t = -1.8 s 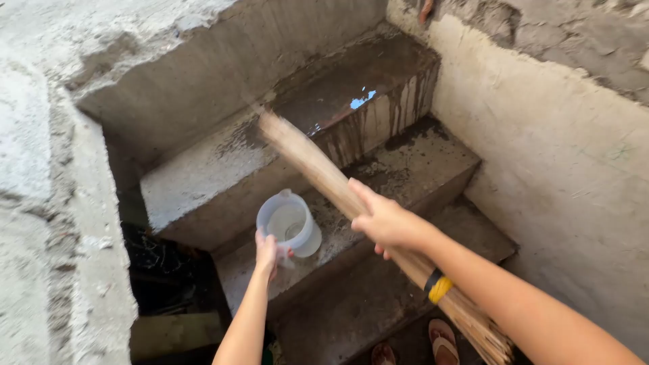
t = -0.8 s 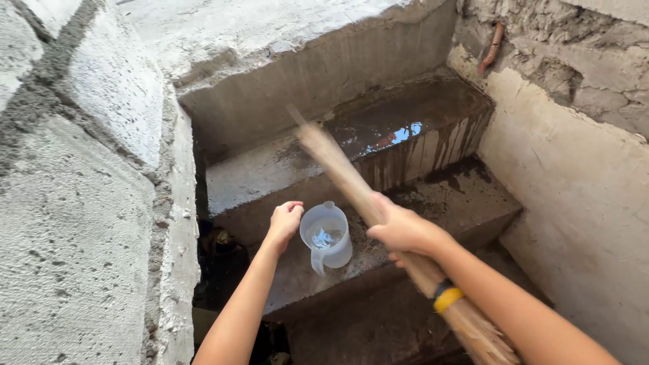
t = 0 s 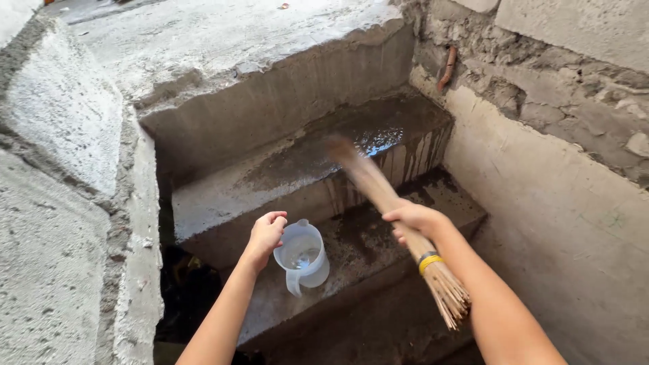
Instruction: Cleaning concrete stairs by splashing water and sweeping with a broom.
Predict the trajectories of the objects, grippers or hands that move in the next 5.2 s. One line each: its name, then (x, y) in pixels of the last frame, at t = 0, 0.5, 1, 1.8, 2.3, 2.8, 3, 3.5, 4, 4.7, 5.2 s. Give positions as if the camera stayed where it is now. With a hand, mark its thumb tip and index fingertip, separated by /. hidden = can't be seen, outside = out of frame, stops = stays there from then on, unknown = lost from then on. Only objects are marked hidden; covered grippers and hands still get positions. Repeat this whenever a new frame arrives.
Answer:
stick broom with yellow band: (403, 223) (433, 211) (413, 230) (342, 252) (359, 233) (409, 232) (442, 219) (465, 202) (447, 196) (453, 212) (421, 226)
left hand: (284, 220)/(288, 214) (307, 215)/(309, 208) (290, 221)/(290, 215) (278, 216)/(277, 210) (289, 202)/(290, 195) (365, 171)/(360, 165) (374, 168)/(366, 162) (385, 162)/(375, 158) (390, 164)/(380, 160) (372, 164)/(366, 165) (345, 170)/(340, 170)
right hand: (377, 221)/(376, 209) (402, 206)/(406, 196) (387, 225)/(390, 212) (317, 245)/(320, 229) (332, 228)/(328, 205) (385, 219)/(380, 199) (431, 202)/(440, 187) (448, 184)/(460, 169) (431, 172)/(441, 156) (446, 195)/(456, 178) (411, 210)/(419, 194)

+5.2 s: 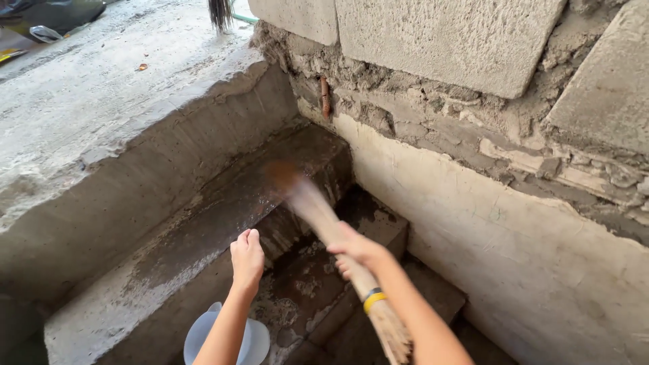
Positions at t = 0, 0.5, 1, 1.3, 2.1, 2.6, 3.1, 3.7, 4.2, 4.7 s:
stick broom with yellow band: (348, 259) (341, 250) (349, 228) (347, 201) (308, 268) (322, 287) (385, 255) (408, 227) (405, 228) (401, 219)
translucent plastic pitcher: (223, 340) (223, 340) (223, 340) (223, 340) (223, 340) (239, 345) (257, 279) (301, 142) (297, 138) (307, 120)
left hand: (251, 231)/(249, 230) (250, 231)/(247, 228) (273, 205)/(269, 205) (289, 191)/(284, 192) (224, 328)/(201, 334) (223, 357)/(227, 347) (226, 265)/(231, 268) (263, 97)/(267, 114) (278, 94)/(272, 111) (281, 76)/(275, 91)
right hand: (330, 249)/(336, 224) (326, 244)/(331, 226) (333, 223)/(339, 196) (334, 190)/(338, 168) (305, 269)/(302, 234) (307, 285)/(302, 245) (371, 260)/(367, 220) (408, 241)/(403, 209) (405, 241)/(397, 215) (406, 234)/(399, 211)

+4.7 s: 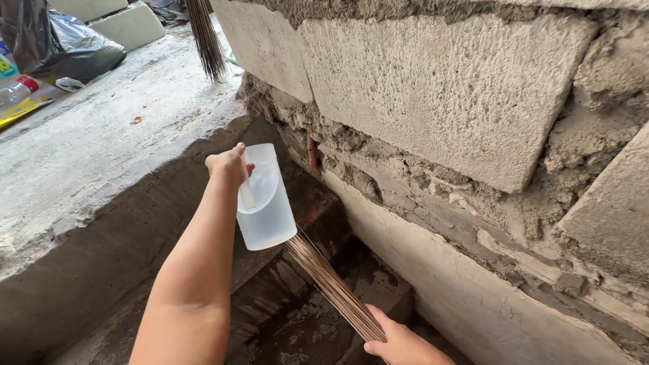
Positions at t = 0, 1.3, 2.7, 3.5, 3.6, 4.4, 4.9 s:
stick broom with yellow band: (365, 324) outside outside outside outside outside outside
translucent plastic pitcher: (263, 198) (243, 220) outside outside outside outside outside
left hand: (242, 145)/(235, 159) (205, 180)/(209, 180) outside outside outside outside outside
right hand: (366, 349)/(364, 310) outside/(340, 340) outside outside outside outside outside

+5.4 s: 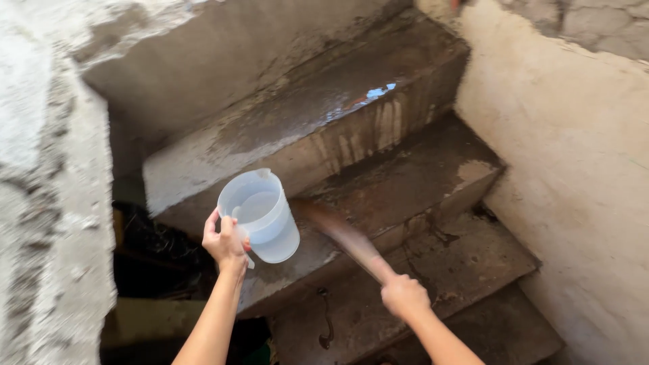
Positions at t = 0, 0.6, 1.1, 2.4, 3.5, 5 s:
stick broom with yellow band: (383, 272) (422, 277) (401, 287) (440, 246) (425, 222) (419, 240)
translucent plastic pitcher: (260, 216) (291, 194) stops
left hand: (228, 218)/(222, 206) (269, 202)/(256, 195) (360, 213)/(359, 197) (418, 212)/(415, 200) (409, 181)/(404, 177) (391, 194)/(384, 186)
right hand: (385, 288)/(378, 255) (420, 296)/(416, 261) (401, 295)/(400, 259) (446, 259)/(434, 225) (419, 222)/(438, 207) (416, 238)/(435, 217)

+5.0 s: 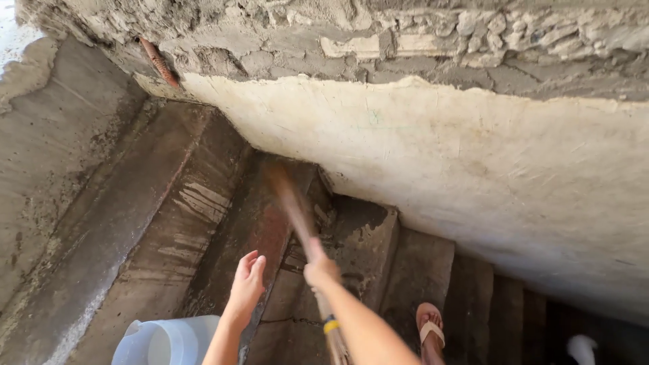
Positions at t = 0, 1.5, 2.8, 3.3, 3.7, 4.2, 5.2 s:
stick broom with yellow band: (316, 266) (322, 264) (301, 245) (342, 251) (309, 275) (311, 274) (317, 306)
left hand: (260, 260)/(255, 254) (263, 243)/(258, 238) (288, 215)/(290, 224) (274, 231)/(275, 235) (273, 234)/(275, 235) (284, 224)/(283, 223) (278, 259)/(280, 251)
right hand: (313, 267)/(314, 238) (322, 269)/(300, 241) (294, 230)/(300, 222) (331, 249)/(338, 222) (297, 267)/(307, 238) (296, 260)/(307, 230) (290, 299)/(294, 260)

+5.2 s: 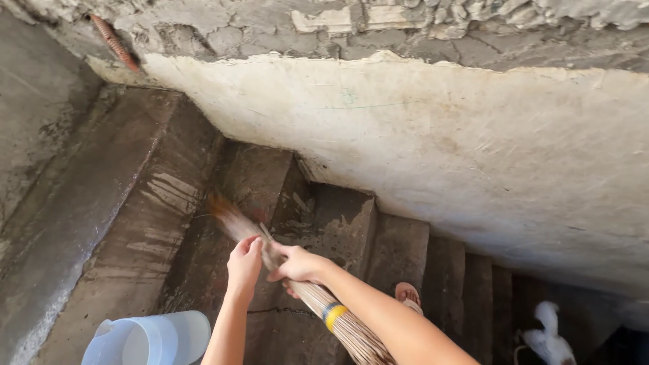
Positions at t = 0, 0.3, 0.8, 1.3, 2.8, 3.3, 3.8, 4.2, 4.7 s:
stick broom with yellow band: (299, 282) (347, 226) (312, 230) (298, 234) (280, 267) (248, 276) (269, 260) (257, 265) (271, 307)
left hand: (258, 239)/(260, 232) (257, 241)/(257, 233) (240, 224)/(242, 218) (243, 208)/(244, 204) (251, 271)/(238, 260) outside (197, 362)/outside outside outside/(254, 364)
right hand: (271, 276)/(274, 239) (327, 217)/(332, 201) (289, 221)/(297, 199) (280, 220)/(289, 196) (259, 254)/(269, 212) (232, 272)/(250, 230) (256, 266)/(258, 233) (250, 282)/(249, 246) (264, 321)/(257, 289)

